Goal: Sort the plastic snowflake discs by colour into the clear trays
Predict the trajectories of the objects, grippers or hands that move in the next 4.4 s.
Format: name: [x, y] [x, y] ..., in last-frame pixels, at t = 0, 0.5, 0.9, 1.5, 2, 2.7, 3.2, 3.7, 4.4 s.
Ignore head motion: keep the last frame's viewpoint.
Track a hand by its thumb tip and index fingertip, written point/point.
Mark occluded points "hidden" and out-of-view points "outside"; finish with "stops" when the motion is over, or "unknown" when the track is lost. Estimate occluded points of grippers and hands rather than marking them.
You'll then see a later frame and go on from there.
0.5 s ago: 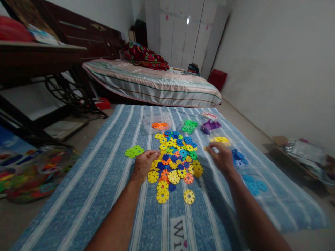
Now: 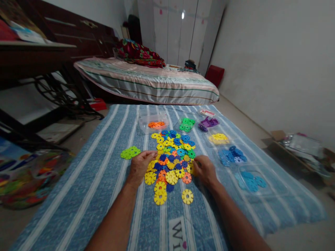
yellow snowflake disc: [195, 168] [195, 169] [198, 166] [198, 169] [195, 166] [214, 142] hidden hidden hidden
yellow snowflake disc: hidden hidden hidden hidden hidden [198, 170] [198, 170] [199, 171] [223, 137]
right hand: [195, 161]/[193, 163] [196, 164]/[193, 166] [192, 169]/[192, 163] [196, 178]/[195, 167] [197, 176]/[198, 173] [213, 144]/[212, 143] [199, 172]/[200, 167] [199, 174]/[200, 169] [218, 136]/[217, 134]

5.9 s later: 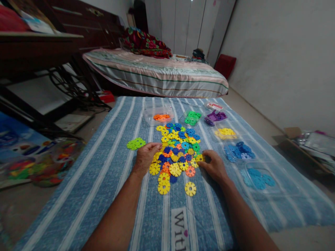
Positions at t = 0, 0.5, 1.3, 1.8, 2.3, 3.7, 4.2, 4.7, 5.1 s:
yellow snowflake disc: hidden [191, 152] [191, 152] [191, 152] [191, 152] [191, 152] [191, 154] [192, 154] [203, 146]
right hand: [199, 162]/[201, 157] [203, 157]/[203, 160] [199, 155]/[198, 157] [192, 166]/[194, 159] [194, 165]/[196, 161] [191, 154]/[190, 152] [195, 152]/[193, 156] [196, 152]/[196, 156] [204, 143]/[203, 147]

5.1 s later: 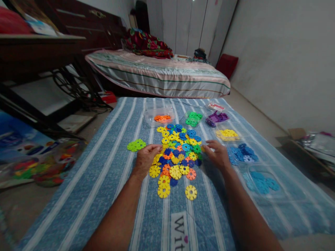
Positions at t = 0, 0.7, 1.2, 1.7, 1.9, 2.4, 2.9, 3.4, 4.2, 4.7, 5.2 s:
yellow snowflake disc: hidden hidden [191, 154] [197, 152] [197, 153] [226, 134] hidden hidden hidden hidden hidden
yellow snowflake disc: hidden hidden hidden [195, 142] [195, 142] [195, 142] [195, 142] [195, 142] [194, 145] [199, 146] [228, 130]
right hand: [205, 144]/[204, 148] [191, 156]/[192, 156] [191, 158]/[191, 158] [198, 150]/[196, 154] [199, 151]/[198, 155] [221, 133]/[220, 134] [196, 150]/[196, 150] [195, 146]/[196, 147] [195, 148]/[193, 149] [199, 146]/[196, 147] [223, 128]/[221, 127]

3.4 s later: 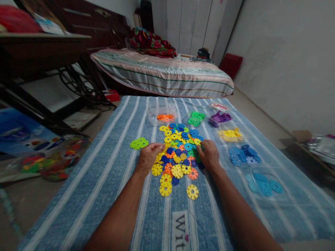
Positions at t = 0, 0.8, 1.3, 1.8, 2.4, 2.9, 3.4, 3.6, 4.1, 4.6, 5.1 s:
yellow snowflake disc: [197, 142] [196, 145] [201, 146] [231, 131] hidden hidden hidden hidden hidden hidden hidden
yellow snowflake disc: hidden hidden hidden [201, 142] [201, 143] [201, 143] [201, 143] [201, 144] [203, 144] [231, 127] hidden
right hand: [197, 146]/[198, 147] [197, 148]/[195, 149] [201, 146]/[198, 147] [226, 128]/[224, 127] [202, 145]/[200, 148] [200, 144]/[198, 146] [200, 146]/[201, 146] [199, 145]/[202, 145] [202, 142]/[203, 147] [227, 125]/[226, 126] [195, 147]/[194, 147]

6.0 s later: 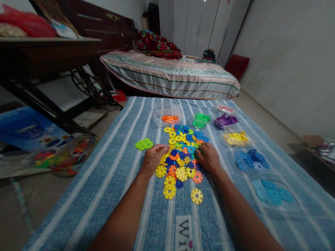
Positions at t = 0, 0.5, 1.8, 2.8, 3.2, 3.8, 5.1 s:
light blue snowflake disc: [191, 149] [191, 149] [191, 149] [191, 149] [191, 149] [192, 151] [210, 150]
right hand: [197, 150]/[196, 150] [193, 151]/[193, 154] [192, 153]/[191, 150] [191, 155]/[194, 152] [192, 154]/[193, 151] [190, 155]/[194, 154] [211, 149]/[208, 149]

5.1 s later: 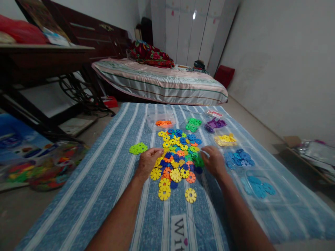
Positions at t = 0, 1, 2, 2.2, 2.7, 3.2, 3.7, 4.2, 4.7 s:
light blue snowflake disc: [202, 152] [193, 152] [193, 152] [194, 152] [197, 152] [250, 160] hidden hidden hidden
right hand: [203, 151]/[200, 151] [192, 156]/[192, 152] [194, 151]/[192, 156] [196, 151]/[194, 155] [198, 150]/[196, 153] [248, 161]/[245, 163] [242, 157]/[239, 156] [243, 155]/[238, 156] [240, 155]/[237, 155]

